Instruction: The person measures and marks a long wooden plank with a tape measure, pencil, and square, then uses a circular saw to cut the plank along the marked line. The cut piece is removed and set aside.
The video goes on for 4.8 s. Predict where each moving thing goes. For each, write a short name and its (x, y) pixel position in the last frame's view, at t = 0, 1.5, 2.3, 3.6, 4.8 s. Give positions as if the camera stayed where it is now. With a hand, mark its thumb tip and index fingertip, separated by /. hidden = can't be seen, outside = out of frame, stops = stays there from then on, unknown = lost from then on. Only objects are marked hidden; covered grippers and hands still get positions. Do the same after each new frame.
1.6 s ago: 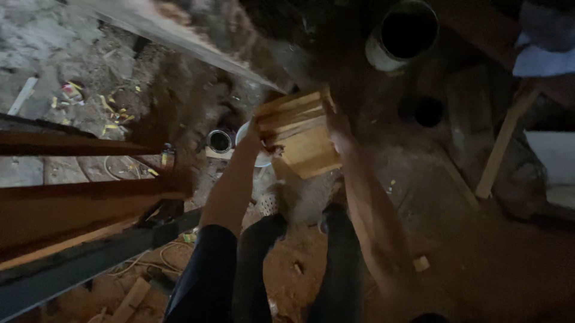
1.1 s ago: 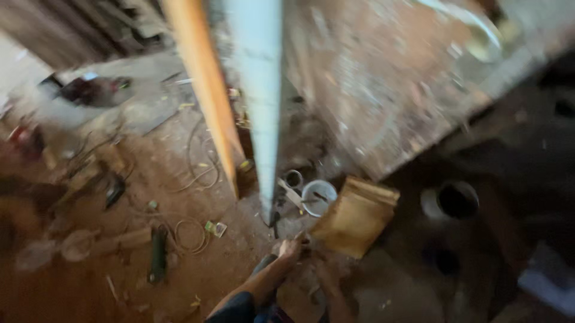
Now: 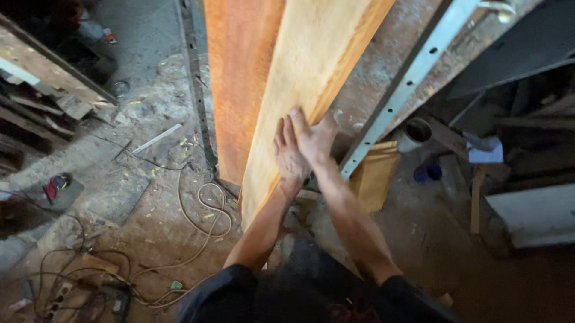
long two-tone wooden plank: (305, 76) outside outside outside outside
left hand: (308, 148)/(287, 124) outside outside outside outside
right hand: (296, 109)/(305, 102) outside/(112, 294) outside outside outside

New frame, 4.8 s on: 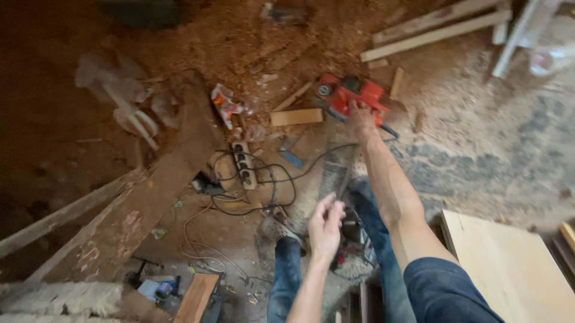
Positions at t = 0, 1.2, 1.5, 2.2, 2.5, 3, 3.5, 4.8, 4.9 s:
red electric hand planer: (352, 99) outside outside outside outside outside outside outside outside
left hand: (338, 208)/(334, 198) outside outside outside outside (257, 322)/outside outside outside outside
right hand: (348, 121)/(351, 102) outside outside outside outside outside outside outside outside

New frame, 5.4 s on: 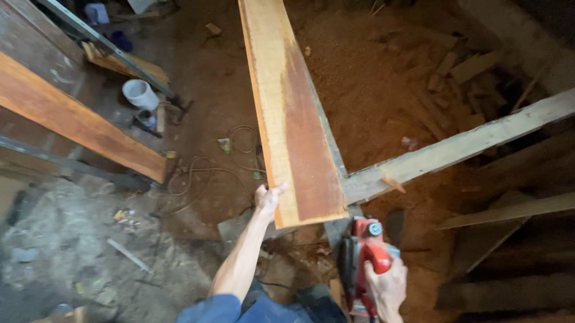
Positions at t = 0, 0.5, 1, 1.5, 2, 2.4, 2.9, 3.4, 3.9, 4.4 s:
long two-tone wooden plank: (287, 112) (269, 143) (322, 138) (310, 159) (304, 170) (300, 192) (315, 179) stops
red electric hand planer: (368, 265) (375, 269) (375, 269) (375, 269) (373, 262) (384, 280) (347, 265) (335, 239) (323, 215) (315, 155)
left hand: (286, 185)/(276, 184) (279, 230)/(265, 213) (349, 243)/(324, 188) (327, 252)/(312, 218) (324, 284)/(326, 251) (285, 250)/(278, 246) (292, 266)/(292, 266) (284, 319)/(282, 305) outside (170, 205)/(163, 218)
right hand: (368, 260)/(388, 254) (298, 221)/(303, 208) (312, 220)/(309, 209) (321, 230)/(318, 218) (377, 268)/(370, 266) (395, 272)/(386, 285) (357, 266)/(351, 275) unknown

